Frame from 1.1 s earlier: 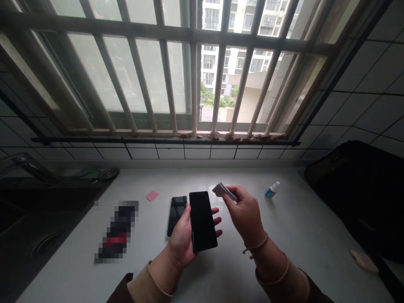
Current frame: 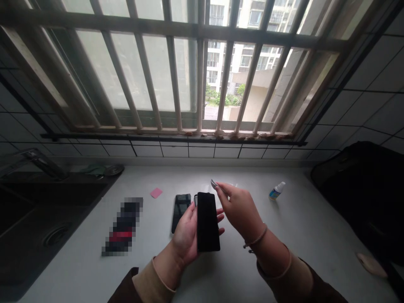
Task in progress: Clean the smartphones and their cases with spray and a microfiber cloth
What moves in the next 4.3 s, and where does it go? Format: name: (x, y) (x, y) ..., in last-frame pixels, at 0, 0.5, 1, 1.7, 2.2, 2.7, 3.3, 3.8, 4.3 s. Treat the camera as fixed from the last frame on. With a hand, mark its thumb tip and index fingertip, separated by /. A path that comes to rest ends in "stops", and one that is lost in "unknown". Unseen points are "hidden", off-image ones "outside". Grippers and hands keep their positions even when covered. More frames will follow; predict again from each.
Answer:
silver-backed smartphone with black screen: (208, 221) (197, 211) (204, 220) (194, 210) (193, 222) (192, 218) (197, 231) (191, 220) (196, 225)
gray microfiber cloth: (215, 186) (191, 226) (219, 183) (210, 229) (193, 206) (193, 239) (191, 200) (191, 254) (194, 199)
left hand: (197, 203)/(214, 201) (189, 199)/(207, 200) (196, 201)/(213, 202) (187, 198)/(198, 199) (190, 198)/(209, 202) (184, 196)/(204, 196) (192, 198)/(205, 195) (183, 195)/(199, 196) (190, 196)/(206, 195)
right hand: (217, 188)/(212, 184) (199, 248)/(183, 234) (224, 183)/(216, 183) (218, 226)/(206, 222) (197, 217)/(189, 205) (202, 248)/(189, 243) (199, 210)/(189, 201) (204, 258)/(190, 251) (204, 204)/(194, 198)

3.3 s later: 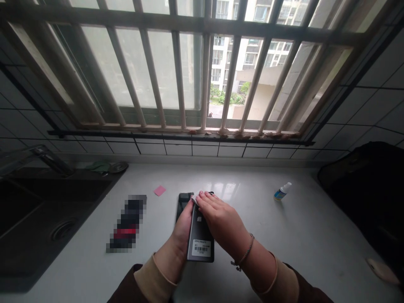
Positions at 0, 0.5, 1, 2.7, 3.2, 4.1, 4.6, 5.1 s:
silver-backed smartphone with black screen: (201, 231) (195, 220) (200, 225) (213, 217) (221, 210) (218, 218) (219, 217) (212, 206)
black phone case: (214, 211) (214, 211) (214, 211) hidden (210, 219) (217, 206) (223, 216) (219, 205)
gray microfiber cloth: (195, 199) (196, 255) (198, 199) (257, 221) stops
left hand: (196, 197)/(209, 194) (187, 193)/(203, 195) (194, 195)/(209, 195) (198, 195)/(204, 192) (200, 193)/(199, 194) (200, 192)/(203, 191) (210, 200)/(208, 195) (198, 193)/(197, 187)
right hand: (203, 210)/(193, 200) (208, 258)/(194, 251) (208, 203)/(197, 197) (224, 207)/(211, 209) (235, 203)/(221, 204) (225, 210)/(223, 202) (226, 212)/(223, 200) (231, 207)/(224, 213)

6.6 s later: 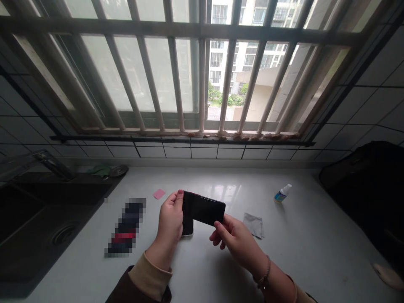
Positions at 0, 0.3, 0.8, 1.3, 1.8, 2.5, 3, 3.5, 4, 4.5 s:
silver-backed smartphone with black screen: (203, 209) (207, 231) (216, 216) (214, 215) (213, 218) stops
black phone case: (203, 209) (207, 231) (216, 216) (214, 216) hidden hidden hidden hidden hidden hidden
small spray bottle: (283, 193) (283, 193) (283, 193) (283, 193) (283, 193) (283, 190) (213, 182) (198, 187) stops
left hand: (182, 191)/(187, 193) (199, 198)/(200, 200) (192, 209)/(182, 200) (193, 212)/(184, 205) (193, 210)/(184, 205) (178, 200)/(178, 200) (181, 202)/(182, 203) stops
right hand: (214, 222)/(212, 228) (213, 228)/(211, 221) (220, 213)/(220, 211) (217, 214)/(224, 214) (289, 213)/(294, 215) (272, 188)/(286, 185) (209, 184)/(211, 181) (200, 176)/(201, 171) (188, 170)/(179, 169) (190, 175)/(190, 171)

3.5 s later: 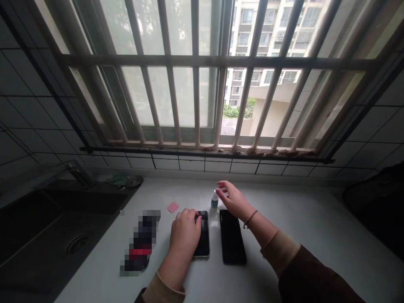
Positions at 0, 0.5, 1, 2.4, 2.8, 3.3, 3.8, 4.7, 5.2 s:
small spray bottle: (215, 199) (215, 199) (215, 199) (215, 199) (213, 203) (214, 200) (190, 197) (189, 194) (189, 194)
small clear bottle cap: hidden hidden (206, 183) (214, 192) (213, 195) (214, 193) (190, 191) hidden hidden
right hand: (218, 191)/(217, 184) (203, 183)/(194, 182) (204, 188)/(203, 184) (214, 191)/(215, 189) (214, 195)/(212, 192) (213, 198)/(213, 193) (190, 198)/(187, 188) (277, 239)/(277, 238) (280, 241)/(282, 245)

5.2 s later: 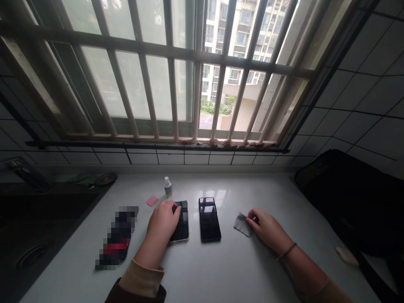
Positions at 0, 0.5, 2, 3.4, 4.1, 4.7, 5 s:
gray microfiber cloth: (243, 224) (212, 200) (184, 191) stops
small pink square cloth: (151, 200) (151, 200) (154, 200) (154, 195) (141, 195) stops
left hand: (178, 206)/(177, 209) (179, 206)/(179, 208) (154, 201)/(156, 202) (153, 194)/(152, 189) (146, 189)/(144, 188) (166, 202)/(163, 205) (189, 215)/(177, 208)
right hand: (248, 219)/(249, 221) (213, 193)/(213, 194) (234, 197)/(233, 202) (231, 198)/(233, 207) (231, 199)/(233, 208) (230, 200)/(231, 208) (228, 201)/(230, 209)

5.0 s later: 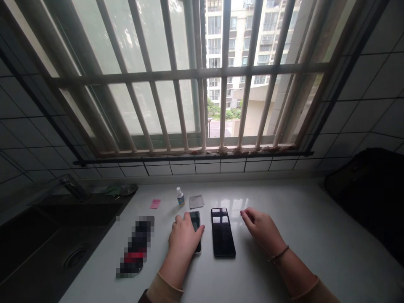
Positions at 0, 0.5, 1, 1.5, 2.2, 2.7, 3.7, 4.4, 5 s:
smartphone in clear case: (194, 231) (193, 232) (203, 235) (213, 244) (214, 248) (206, 232) (215, 229) (206, 231) (207, 232)
left hand: (201, 226)/(190, 218) (200, 229)/(190, 222) (213, 230)/(200, 213) (216, 225)/(214, 224) (211, 222)/(212, 234) (187, 213)/(193, 211) (196, 211)/(204, 223) (189, 210)/(197, 211) (191, 209)/(197, 211)
right hand: (242, 212)/(245, 222) (232, 225)/(231, 232) (224, 222)/(220, 220) (223, 211)/(220, 226) (223, 212)/(219, 228) (215, 222)/(211, 237) (225, 215)/(227, 232) (216, 225)/(213, 239) (216, 225)/(213, 238)

